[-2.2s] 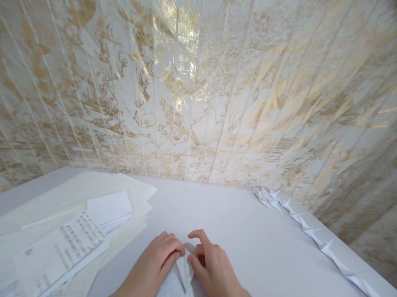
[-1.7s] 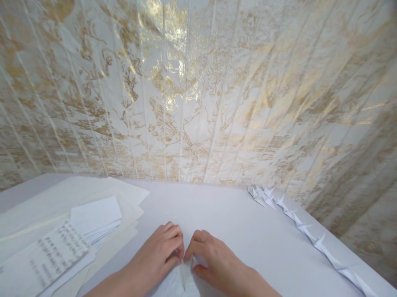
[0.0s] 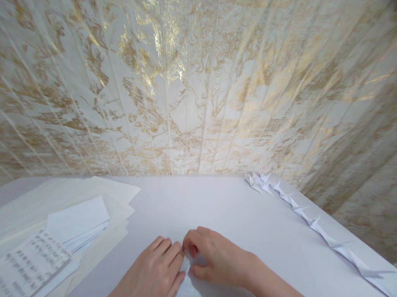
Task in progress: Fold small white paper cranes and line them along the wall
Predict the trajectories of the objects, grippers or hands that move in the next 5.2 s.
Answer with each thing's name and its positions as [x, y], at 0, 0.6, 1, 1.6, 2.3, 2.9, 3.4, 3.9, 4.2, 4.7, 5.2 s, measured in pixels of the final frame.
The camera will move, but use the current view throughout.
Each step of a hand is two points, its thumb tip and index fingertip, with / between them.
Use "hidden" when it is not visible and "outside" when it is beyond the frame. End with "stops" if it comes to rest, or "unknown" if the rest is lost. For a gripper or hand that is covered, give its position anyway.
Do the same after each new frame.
folded white origami paper: [187, 261] [186, 255] [185, 256] [183, 257] [181, 258] [180, 256] [179, 257] [180, 256] [177, 256] [176, 257] [174, 257]
left hand: [178, 268]/[184, 260] [180, 245]/[184, 253] [182, 242]/[184, 249] [182, 241]/[183, 251] [179, 241]/[181, 247] [180, 240]/[183, 247] [176, 242]/[183, 241] [175, 242]/[181, 243] [178, 233]/[181, 240] [185, 236]/[181, 241] [183, 230]/[180, 246]
right hand: [195, 270]/[186, 257] [201, 239]/[190, 245] [193, 240]/[190, 245] [188, 239]/[189, 244] [189, 242]/[189, 245] [187, 250]/[185, 239] [187, 241]/[186, 245] [184, 241]/[185, 243] [183, 244]/[184, 245] [184, 243]/[186, 246] [184, 246]/[188, 246]

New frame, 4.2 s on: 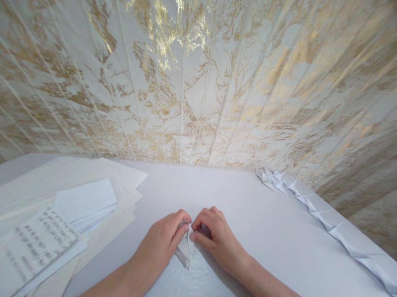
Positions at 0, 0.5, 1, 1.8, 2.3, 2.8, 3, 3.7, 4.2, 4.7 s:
folded white origami paper: [185, 247] [184, 248] [182, 248] [189, 232] [189, 241] [190, 241] [192, 242] [190, 235] stops
left hand: [187, 224]/[190, 231] [195, 228]/[190, 232] [193, 222]/[189, 238] [201, 227]/[194, 218] [201, 232]/[195, 221] [201, 241]/[200, 223] [204, 239]/[204, 238] [198, 225]/[200, 236] [196, 222]/[196, 240] [196, 223]/[196, 238]
right hand: [191, 235]/[193, 236] [192, 234]/[195, 237] [192, 237]/[197, 238] [193, 224]/[203, 236] [198, 227]/[199, 233] [201, 233]/[190, 236] [197, 231]/[189, 239] [197, 222]/[199, 227] [197, 220]/[203, 229] [203, 213]/[204, 224]

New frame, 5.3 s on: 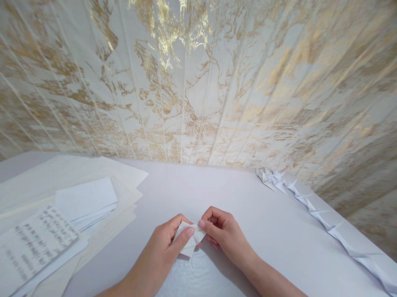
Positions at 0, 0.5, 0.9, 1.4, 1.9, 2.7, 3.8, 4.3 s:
folded white origami paper: [191, 238] [192, 236] [190, 235] [191, 237] [191, 237] [197, 246] [193, 251] [192, 250]
left hand: [198, 226]/[196, 240] [204, 233]/[201, 243] [200, 229]/[193, 241] [204, 232]/[204, 242] [197, 216]/[204, 241] [205, 224]/[208, 253] [198, 232]/[198, 249] [196, 234]/[201, 245]
right hand: [198, 219]/[203, 228] [200, 220]/[205, 227] [211, 205]/[208, 215] [196, 222]/[203, 231] [199, 218]/[198, 228] [199, 223]/[198, 227] [194, 226]/[201, 231] [195, 230]/[200, 232]

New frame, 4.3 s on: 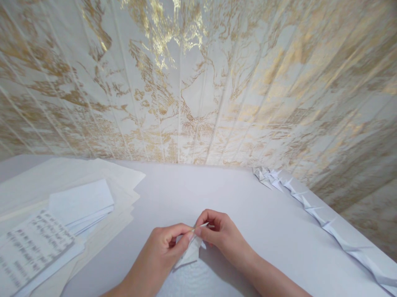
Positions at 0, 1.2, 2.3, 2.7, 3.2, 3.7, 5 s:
folded white origami paper: [190, 251] [190, 246] [195, 226] [192, 232] [188, 239] [181, 250] [185, 250]
left hand: [194, 234]/[199, 245] [200, 240]/[196, 247] [195, 237]/[195, 230] [177, 248]/[192, 245] [170, 262]/[187, 249] [179, 236]/[180, 245] [186, 234]/[185, 244]
right hand: [193, 230]/[198, 232] [191, 226]/[200, 231] [204, 210]/[207, 217] [207, 222]/[200, 213] [203, 246]/[192, 239] [205, 238]/[192, 239] [194, 239]/[192, 236]

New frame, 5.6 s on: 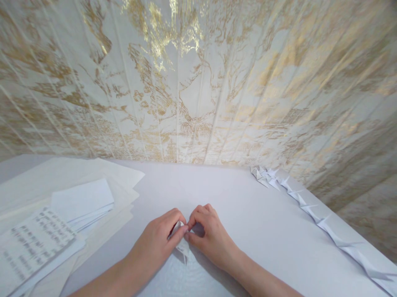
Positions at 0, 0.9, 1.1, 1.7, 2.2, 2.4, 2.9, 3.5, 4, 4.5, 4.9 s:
folded white origami paper: [183, 245] [182, 241] [181, 244] [188, 224] [185, 230] [186, 233] [187, 239] [192, 236] [191, 232] [190, 231] [188, 229]
left hand: [185, 225]/[183, 234] [184, 222]/[183, 230] [185, 223]/[181, 233] [189, 223]/[190, 214] [202, 227]/[198, 234] [203, 229]/[199, 237] [204, 244]/[200, 256] [196, 227]/[198, 239] [191, 222]/[191, 242] [191, 221]/[189, 236] [190, 219]/[189, 237]
right hand: [188, 234]/[189, 234] [187, 232]/[188, 236] [186, 232]/[188, 236] [194, 215]/[195, 225] [192, 222]/[194, 231] [196, 219]/[197, 231] [196, 232]/[182, 233] [195, 226]/[186, 229] [188, 229]/[189, 229] [192, 224]/[191, 226] [196, 219]/[193, 229]

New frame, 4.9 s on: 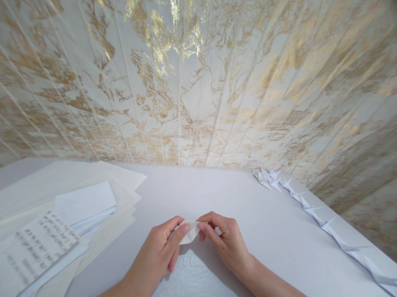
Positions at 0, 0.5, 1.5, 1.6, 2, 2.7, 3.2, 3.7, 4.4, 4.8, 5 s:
folded white origami paper: [190, 233] [188, 245] [186, 249] [185, 250] [185, 248] [185, 250] [183, 255] [187, 255] [187, 233] stops
left hand: [192, 223]/[191, 241] [193, 226]/[190, 240] [196, 229]/[189, 243] [195, 228]/[189, 244] [192, 226]/[187, 245] [194, 228]/[191, 248] [193, 230]/[190, 249] [197, 231]/[193, 253] [200, 233]/[199, 237] [199, 231]/[200, 245] [201, 234]/[202, 244]
right hand: [198, 222]/[195, 233] [195, 228]/[197, 240] [197, 229]/[193, 230] [196, 230]/[192, 232] [196, 230]/[191, 229] [198, 228]/[193, 232] [190, 231]/[195, 234] [197, 220]/[201, 239] [197, 225]/[201, 236] [199, 220]/[202, 231] [198, 224]/[201, 233]

